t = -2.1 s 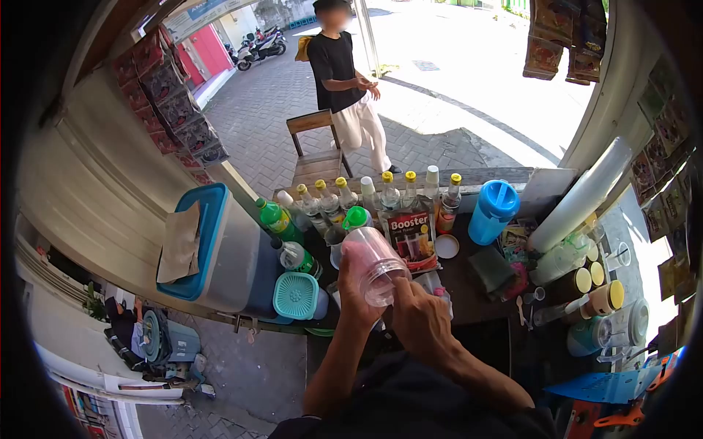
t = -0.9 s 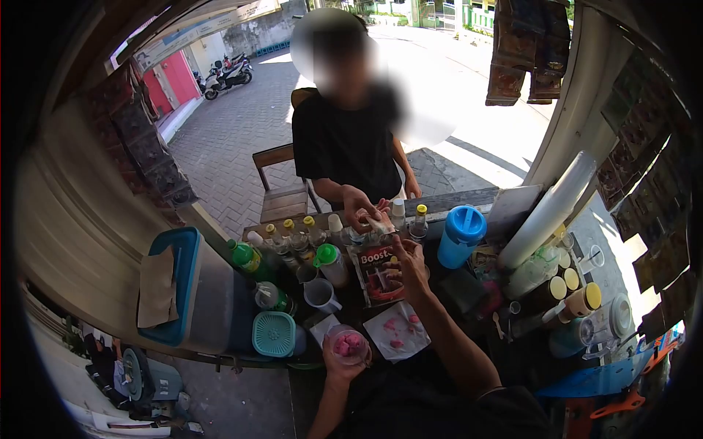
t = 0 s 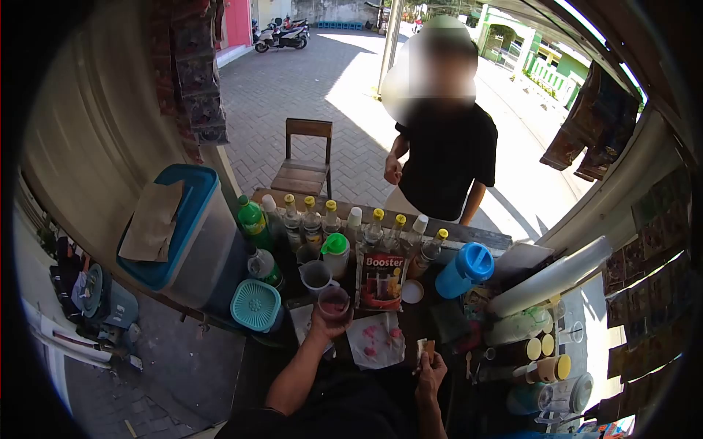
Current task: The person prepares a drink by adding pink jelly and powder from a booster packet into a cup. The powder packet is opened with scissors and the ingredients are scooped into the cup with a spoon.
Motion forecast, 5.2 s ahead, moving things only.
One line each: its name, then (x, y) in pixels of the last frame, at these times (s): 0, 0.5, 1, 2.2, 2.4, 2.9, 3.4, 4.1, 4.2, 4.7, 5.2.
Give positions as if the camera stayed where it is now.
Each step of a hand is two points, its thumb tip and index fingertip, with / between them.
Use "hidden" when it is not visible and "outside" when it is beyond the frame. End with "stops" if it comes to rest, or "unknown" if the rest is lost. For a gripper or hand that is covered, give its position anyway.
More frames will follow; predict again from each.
clear plastic jar: (333, 304) (335, 304) (335, 304) (335, 304) (333, 301) (353, 327) (344, 334) (368, 328) (365, 329) (355, 330) (356, 328)
small metal spoon: hidden (334, 297) (334, 297) (334, 297) (333, 295) (362, 318) (362, 345) (402, 339) (405, 339) (418, 336) (420, 333)
folded banknote: (425, 350) (357, 374) hidden hidden hidden hidden hidden hidden hidden hidden hidden
left hand: (320, 299)/(340, 298) outside unknown
right hand: (425, 351)/(423, 352) (361, 376)/(359, 373) unknown

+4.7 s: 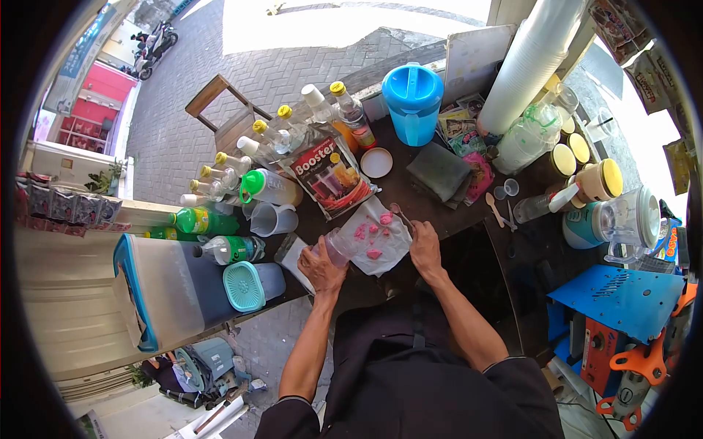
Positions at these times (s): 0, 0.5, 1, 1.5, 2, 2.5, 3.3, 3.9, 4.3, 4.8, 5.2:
clear plastic jar: (333, 248) (331, 246) (308, 247) (311, 241) (311, 241) (311, 241) (312, 258) (306, 306) (311, 321) (324, 354) (301, 393)
small metal spoon: (402, 215) (402, 210) (391, 210) (393, 211) (399, 212) (416, 205) (328, 278) (313, 304) (309, 339) (324, 361) hidden
left hand: (345, 261)/(322, 236) (344, 261)/(319, 235) (333, 249)/(299, 236) (355, 240)/(329, 238) (361, 215)/(359, 210) (366, 238)/(357, 242) (332, 261)/(290, 248) (316, 333)/(276, 283) (256, 325)/(286, 287) (286, 355)/(309, 313) (258, 387)/(296, 363)
right hand: (415, 229)/(413, 223) (405, 229)/(409, 221) (396, 226)/(401, 225) (397, 227)/(403, 227) (397, 231)/(400, 230) (412, 224)/(417, 224) (368, 282)/(367, 276) (339, 296)/(351, 290) (341, 330)/(358, 321) (369, 359)/(369, 351) (379, 397)/(361, 384)

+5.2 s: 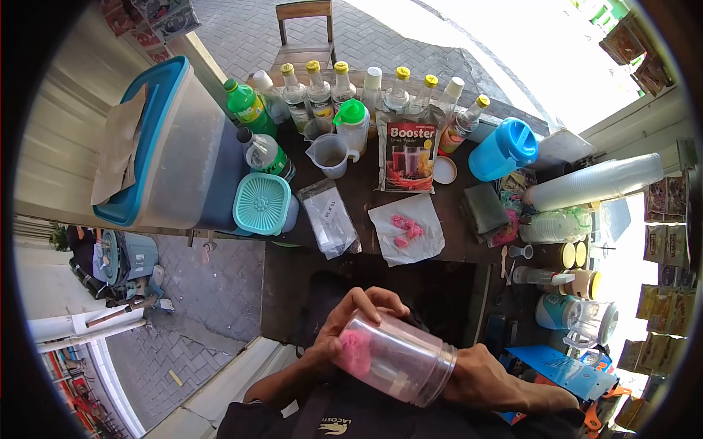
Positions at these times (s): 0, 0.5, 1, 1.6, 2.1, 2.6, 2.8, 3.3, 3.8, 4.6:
clear plastic jar: (395, 357) (392, 386) (385, 342) (384, 345) (370, 350) (342, 306) (352, 318) (356, 357) (368, 379) (380, 357)
left hand: (330, 342)/(378, 320) (350, 404)/(376, 353) (340, 323)/(382, 291) (346, 329)/(381, 301) (329, 339)/(361, 304) (279, 280)/(326, 258) (295, 297)/(336, 266) (309, 349)/(344, 311) (331, 374)/(363, 348) (341, 343)/(371, 316)
right hand: (439, 374)/(426, 359) (422, 398)/(405, 380) (446, 369)/(433, 357) (430, 371)/(422, 357) (420, 367)/(403, 351) (401, 341)/(388, 324) (409, 340)/(395, 328) (416, 368)/(406, 353) (423, 389)/(419, 379) (398, 365)/(392, 353)

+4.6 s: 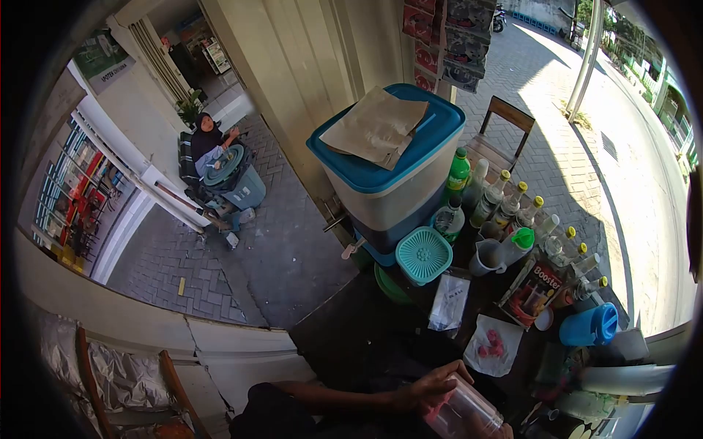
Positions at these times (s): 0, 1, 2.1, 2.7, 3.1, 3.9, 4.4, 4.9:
clear plastic jar: (461, 410) (481, 356) (459, 322) (476, 330) (483, 336) (485, 325) (472, 333) (459, 329)
small metal spoon: hidden hidden (479, 350) (492, 356) (492, 363) (497, 353) (499, 356) (493, 356)
left hand: (456, 385)/(468, 382) (462, 326)/(483, 317) (442, 294)/(462, 303) (457, 309)/(468, 311) (480, 316)/(478, 313) (488, 316)/(479, 299) (468, 319)/(463, 312) (448, 315)/(447, 311)
right hand: (458, 425)/(457, 415) (478, 379)/(471, 371) (486, 364)/(484, 364) (493, 358)/(484, 365) (495, 366)/(487, 365) (499, 362)/(498, 359) (499, 365)/(497, 364) (496, 365)/(493, 367)

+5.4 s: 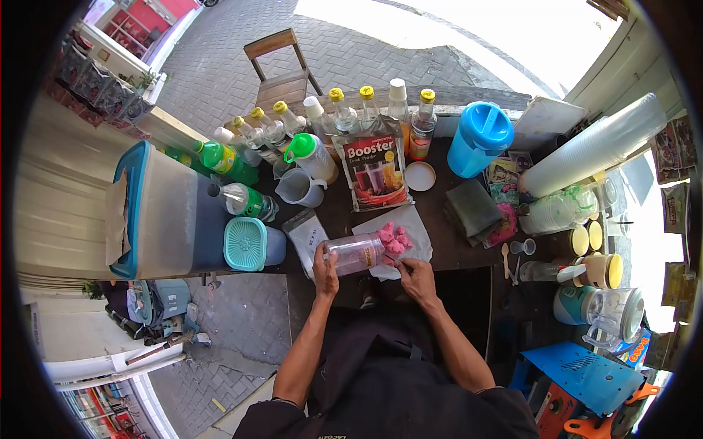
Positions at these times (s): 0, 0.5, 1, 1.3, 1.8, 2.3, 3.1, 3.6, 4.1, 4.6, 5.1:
clear plastic jar: (354, 254) (343, 254) (325, 260) (325, 264) (324, 244) (367, 237) (369, 225) (315, 252) (327, 225) (330, 219) (330, 219)
small metal spoon: (393, 261) (389, 257) (395, 263) (403, 265) (416, 250) (434, 261) (422, 247) (432, 249) (435, 246) (444, 238) (419, 224)
left hand: (332, 253)/(329, 244) (319, 252)/(321, 243) (290, 257)/(310, 244) (288, 259)/(313, 243) (306, 249)/(306, 216) (356, 242)/(344, 212) (343, 229)/(338, 209) (293, 268)/(320, 253) (347, 246)/(320, 225) (339, 241)/(312, 227) (428, 288)/(420, 261)
right hand: (398, 263)/(400, 264) (393, 262)/(396, 263) (394, 268)/(395, 268) (406, 272)/(404, 266) (423, 273)/(416, 261) (440, 284)/(440, 273) (428, 259)/(426, 250) (442, 266)/(437, 264) (444, 263)/(440, 260) (450, 258)/(449, 248) (438, 233)/(434, 227)

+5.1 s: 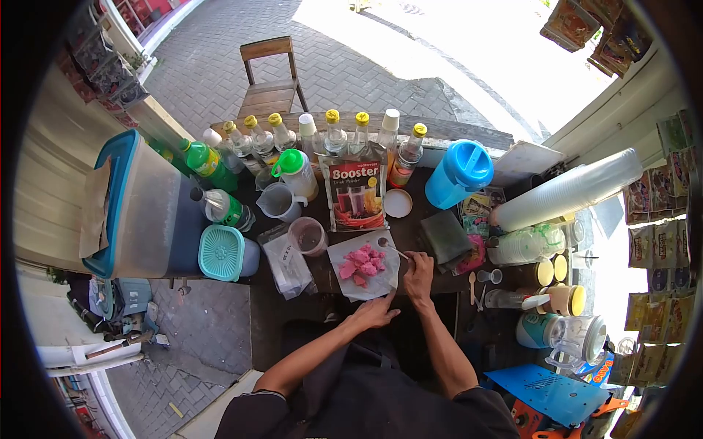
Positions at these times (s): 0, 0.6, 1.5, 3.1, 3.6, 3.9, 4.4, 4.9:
small metal spoon: (393, 249) (389, 241) (382, 237) (385, 255) stops
left hand: (398, 310)/(391, 284) (400, 305)/(385, 279) (339, 331)/(339, 313) unknown
right hand: (411, 259)/(408, 253) (404, 254)/(406, 246) (384, 256)/(385, 250) unknown

